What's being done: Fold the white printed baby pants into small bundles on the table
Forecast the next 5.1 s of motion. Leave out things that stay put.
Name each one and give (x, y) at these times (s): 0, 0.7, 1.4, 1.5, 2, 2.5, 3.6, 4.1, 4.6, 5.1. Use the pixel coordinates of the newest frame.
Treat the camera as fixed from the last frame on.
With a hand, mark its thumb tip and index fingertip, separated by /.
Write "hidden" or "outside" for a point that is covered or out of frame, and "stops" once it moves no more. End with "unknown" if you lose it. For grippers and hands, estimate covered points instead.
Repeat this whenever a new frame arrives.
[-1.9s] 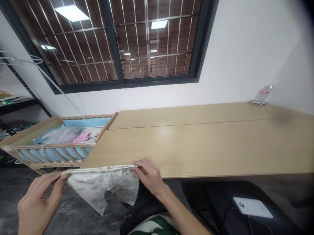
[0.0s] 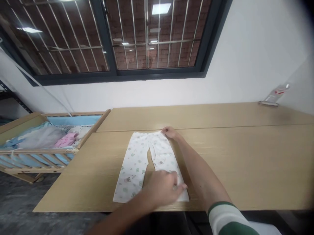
white printed baby pants: (149, 161) (148, 160) (134, 166) (132, 167) (133, 168) (128, 167) (136, 167) (135, 166) (140, 172) (142, 165)
left hand: (182, 182)/(174, 183) (185, 197)/(183, 206) (134, 194)/(138, 212) (128, 195)/(131, 212) (115, 198)/(111, 214) (134, 216)/(130, 193) (143, 219)/(137, 198) (130, 205)/(132, 195) (125, 214)/(136, 213) (133, 158)/(137, 156)
right hand: (161, 132)/(162, 133) (160, 133)/(162, 131) (138, 128)/(140, 125) (135, 130)/(136, 127) (131, 133)/(130, 132) (109, 172)/(103, 160) (134, 138)/(132, 132) (141, 155)/(138, 149) (150, 213)/(142, 211) (151, 157)/(148, 157)

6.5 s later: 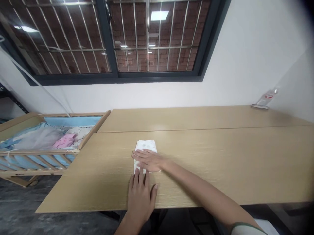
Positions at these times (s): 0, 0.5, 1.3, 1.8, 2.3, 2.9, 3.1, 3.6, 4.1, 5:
white printed baby pants: (146, 154) (146, 158) (147, 148) (146, 145) (144, 145) (145, 145) (145, 145) (147, 145) (149, 146) (151, 151)
left hand: (154, 183)/(149, 171) (141, 177)/(146, 169) (143, 144)/(139, 149) (140, 143)/(139, 138) (142, 144)/(141, 136) (147, 152)/(142, 140) (146, 151)/(140, 139) (144, 152)/(145, 142) (143, 144)/(145, 144) (147, 153)/(146, 148)
right hand: (138, 163)/(132, 155) (146, 145)/(143, 138) (153, 153)/(150, 147) (153, 141)/(154, 141) (149, 145)/(149, 135) (147, 150)/(148, 138) (147, 151)/(150, 138) (154, 151)/(150, 139) (154, 141)/(156, 136) (156, 142)/(157, 137)

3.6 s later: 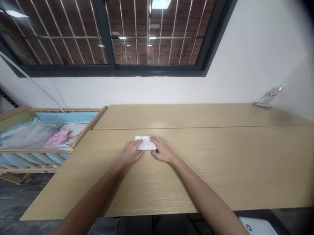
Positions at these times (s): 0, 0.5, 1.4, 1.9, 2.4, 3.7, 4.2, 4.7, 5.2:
white printed baby pants: (146, 144) (148, 146) (150, 150) (150, 147) (149, 149) (122, 203) outside outside outside
left hand: (143, 151)/(144, 141) (142, 143)/(144, 143) (146, 153)/(145, 148) (159, 175)/(160, 166) (159, 174)/(159, 159) (116, 201)/(108, 202) outside unknown
right hand: (154, 150)/(149, 138) (154, 140)/(156, 135) (156, 141)/(157, 136) (145, 156)/(136, 151) (149, 146)/(145, 139) (132, 187)/(132, 184) outside outside/(103, 234) outside/(102, 231)

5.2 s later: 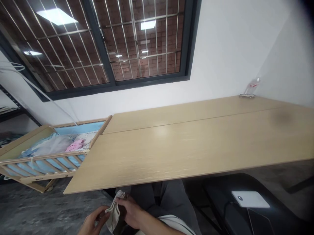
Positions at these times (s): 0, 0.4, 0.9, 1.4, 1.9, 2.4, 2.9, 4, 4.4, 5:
white printed baby pants: (116, 214) (104, 220) (92, 214) (115, 178) (148, 160) (148, 156) (149, 153) (147, 151) (146, 149) (136, 156)
left hand: (111, 211)/(112, 213) (85, 208)/(86, 210) unknown
right hand: (116, 200)/(118, 198) (125, 206)/(125, 194) (120, 202)/(115, 202) (146, 157)/(143, 151) (161, 136)/(159, 136) (159, 130)/(158, 130) (157, 126)/(158, 129) (155, 129)/(157, 129) (153, 126)/(157, 128) (134, 129)/(135, 130)

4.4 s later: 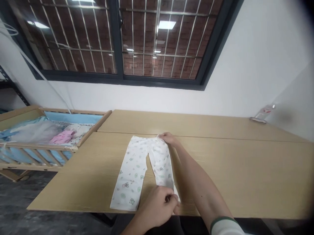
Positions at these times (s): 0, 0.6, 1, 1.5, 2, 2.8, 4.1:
white printed baby pants: (146, 165) (132, 172) (132, 173) (130, 174) (132, 169) (134, 172) (145, 178)
left hand: (174, 197)/(178, 211) (125, 200)/(126, 218) (110, 206)/(110, 218) (131, 222)/(130, 201) (129, 227)/(134, 209) unknown
right hand: (157, 136)/(161, 139) (135, 135)/(135, 135) (131, 137)/(131, 139) (106, 171)/(106, 160) (115, 205)/(104, 193) (132, 144)/(131, 137) (158, 210)/(150, 211)

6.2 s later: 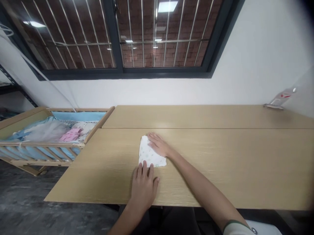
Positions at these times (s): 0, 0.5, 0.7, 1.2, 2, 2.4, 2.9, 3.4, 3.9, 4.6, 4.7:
white printed baby pants: (151, 153) (152, 151) (153, 145) (151, 143) (150, 142) (150, 142) (150, 142) (151, 141) (150, 144) (152, 148) (151, 148)
left hand: (154, 176)/(152, 164) (143, 162)/(146, 162) (145, 148)/(145, 148) (146, 144)/(143, 138) (152, 146)/(149, 133) (152, 149)/(147, 136) (151, 150)/(146, 136) (146, 149)/(148, 140) (143, 139)/(144, 141) (146, 151)/(144, 143) (148, 150)/(145, 146)
right hand: (150, 142)/(147, 135) (156, 155)/(153, 152) (161, 165)/(154, 151) (157, 140)/(158, 142) (151, 144)/(150, 133) (150, 147)/(150, 136) (152, 148)/(153, 135) (158, 146)/(153, 138) (156, 138)/(157, 135) (158, 139)/(162, 136) (160, 137)/(162, 135)

